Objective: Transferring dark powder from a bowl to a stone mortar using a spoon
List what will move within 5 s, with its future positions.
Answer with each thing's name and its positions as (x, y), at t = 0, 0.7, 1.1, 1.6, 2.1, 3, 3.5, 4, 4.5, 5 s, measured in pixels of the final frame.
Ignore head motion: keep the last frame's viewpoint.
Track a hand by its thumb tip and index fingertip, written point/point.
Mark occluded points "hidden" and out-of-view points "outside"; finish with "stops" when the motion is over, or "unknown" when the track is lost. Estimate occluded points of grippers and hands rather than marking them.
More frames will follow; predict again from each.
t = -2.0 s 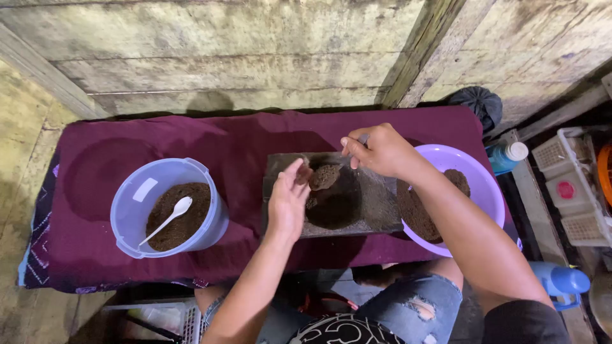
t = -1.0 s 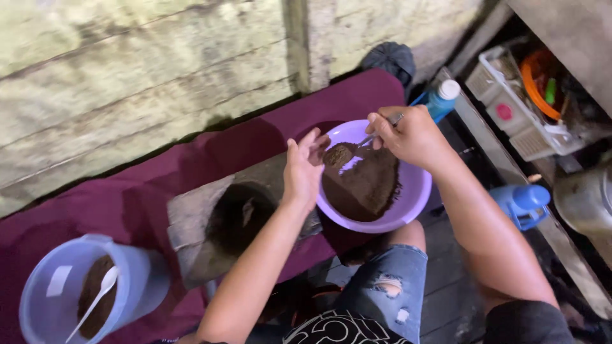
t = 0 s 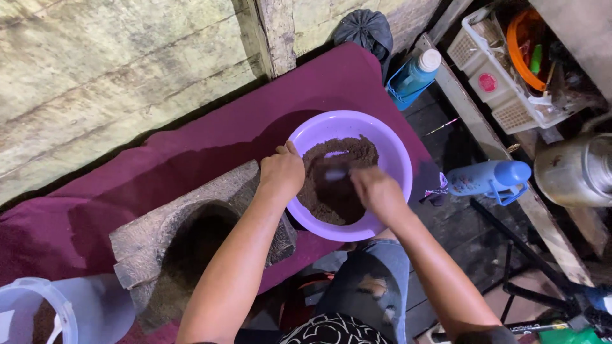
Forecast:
metal spoon: (346, 173) (370, 151) (355, 200) (357, 190) (339, 185) (378, 161) (376, 155) (353, 212) (356, 183) (343, 173)
right hand: (353, 181)/(354, 178) (375, 163)/(374, 157) (351, 201)/(353, 201) (347, 185)/(354, 199) (334, 166)/(332, 160) (380, 171)/(380, 169) (383, 163)/(381, 154) (352, 221)/(344, 218) (370, 203)/(353, 201) (353, 185)/(342, 181)

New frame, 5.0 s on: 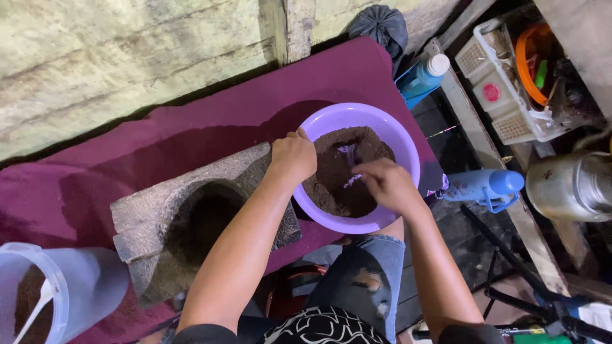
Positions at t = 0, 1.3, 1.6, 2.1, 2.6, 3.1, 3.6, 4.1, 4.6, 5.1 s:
metal spoon: (354, 164) (395, 161) (371, 199) (373, 182) (348, 183) (360, 160) (347, 171) (358, 168) (378, 194) (360, 205)
right hand: (363, 177)/(353, 172) (392, 168)/(393, 157) (371, 209)/(373, 210) (380, 185)/(379, 181) (345, 189)/(345, 185) (364, 168)/(363, 163) (345, 173)/(334, 169) (359, 177)/(354, 168) (378, 201)/(384, 204) (359, 190)/(363, 205)

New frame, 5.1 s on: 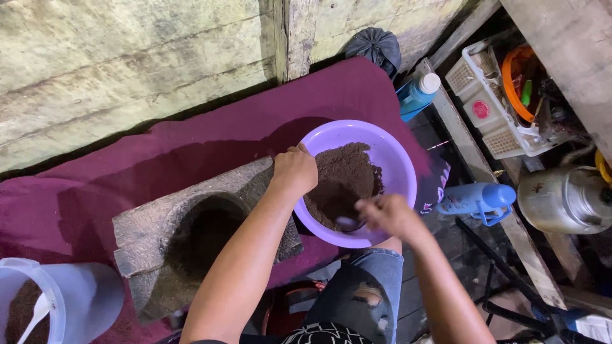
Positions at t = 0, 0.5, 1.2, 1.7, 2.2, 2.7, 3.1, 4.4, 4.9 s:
metal spoon: (359, 220) (389, 173) (357, 161) (329, 169) (197, 237) (180, 248) (183, 251) stops
left hand: (305, 166)/(300, 148) (305, 166)/(299, 148) (287, 159)/(291, 142) (156, 202)/(159, 212) (152, 208)/(154, 214) (148, 203)/(153, 213) (148, 204)/(153, 218) (152, 200)/(155, 211) (145, 192)/(155, 206)
right hand: (358, 205)/(361, 219) (396, 168)/(387, 165) (360, 149)/(359, 154) (340, 145)/(333, 158) (195, 242)/(189, 227) (192, 256)/(185, 248) (193, 261)/(189, 253) (197, 258)/(187, 250) (192, 258)/(180, 251)

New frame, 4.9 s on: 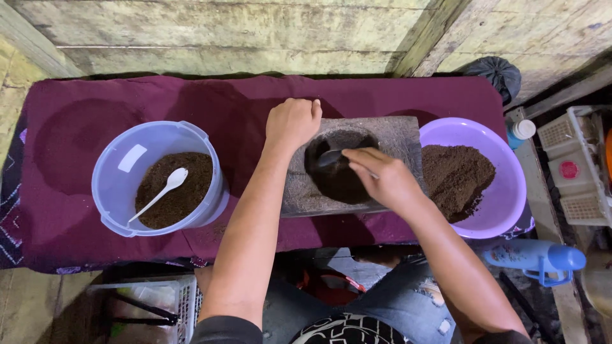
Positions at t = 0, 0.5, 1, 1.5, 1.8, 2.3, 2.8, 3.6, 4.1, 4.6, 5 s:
metal spoon: (346, 160) (388, 135) (337, 147) (349, 147) (348, 144) (348, 156) (351, 155) (348, 155) (351, 159) (317, 128) (331, 119)
left hand: (318, 104)/(308, 123) (312, 103)/(309, 118) (309, 103)/(306, 116) (310, 105)/(307, 115) (310, 105)/(307, 115) (310, 105)/(306, 114) (309, 105)/(307, 114) (308, 105)/(307, 113) (301, 101)/(307, 99) (290, 99)/(309, 97) (288, 99)/(304, 98)
right hand: (352, 164)/(342, 156) (401, 134)/(392, 132) (329, 154)/(339, 151) (332, 158)/(335, 162) (331, 155)/(332, 158) (332, 170)/(335, 173) (339, 167)/(339, 168) (325, 165)/(331, 168) (330, 166)/(333, 167) (296, 158)/(300, 161) (312, 148)/(314, 149)

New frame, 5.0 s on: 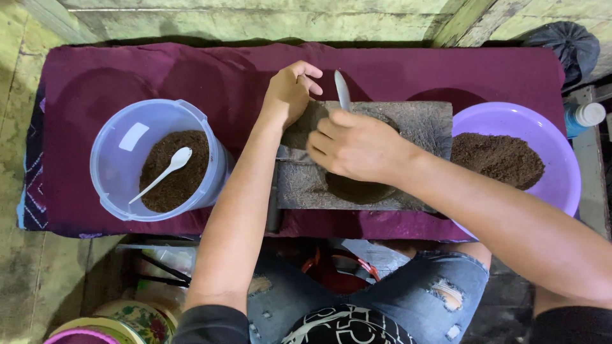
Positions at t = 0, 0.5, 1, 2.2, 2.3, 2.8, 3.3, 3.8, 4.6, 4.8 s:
metal spoon: (343, 107) (372, 126) (371, 133) (382, 148) (363, 155) (387, 131) (364, 135) (397, 144) (346, 125) (346, 113)
left hand: (299, 77)/(319, 76) (300, 76)/(321, 74) (303, 78)/(325, 76) (308, 77)/(325, 77) stops
right hand: (318, 141)/(322, 142) (352, 140)/(354, 146) (340, 143)/(343, 149) (379, 153)/(374, 138) (365, 162)/(362, 148) (351, 126)/(354, 135) (349, 145)/(347, 146) (401, 147)/(396, 144) (345, 118)/(339, 126) (345, 106)/(343, 108)

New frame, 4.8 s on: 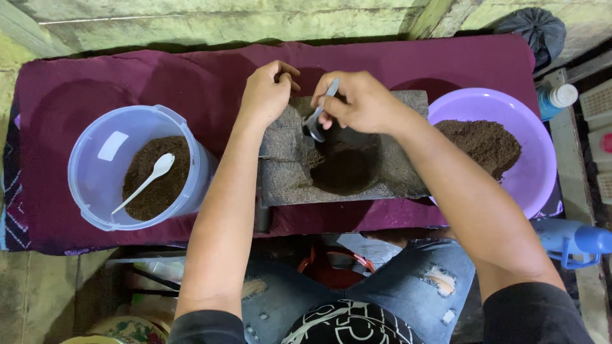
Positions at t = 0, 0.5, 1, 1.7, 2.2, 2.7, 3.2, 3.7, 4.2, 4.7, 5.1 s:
metal spoon: (319, 110) (335, 128) (323, 168) (330, 162) (327, 159) (350, 147) (364, 144) (378, 116) (402, 105) (602, 130) (527, 171)
left hand: (284, 75)/(300, 78) (286, 79)/(302, 77) (286, 79)/(302, 78) (287, 81)/(301, 79) (287, 81)/(300, 80) (287, 81)/(300, 80) (282, 75)/(296, 70) (299, 124)/(310, 105) (318, 116)/(356, 101) (456, 88)/(499, 100) (439, 131)/(429, 119)
right hand: (317, 102)/(316, 105) (333, 140)/(327, 130) (313, 175)/(314, 173) (323, 173)/(321, 174) (327, 167)/(322, 164) (353, 155)/(359, 158) (365, 130)/(364, 136) (391, 87)/(385, 107) (422, 70)/(412, 89) outside (529, 185)/(525, 174)

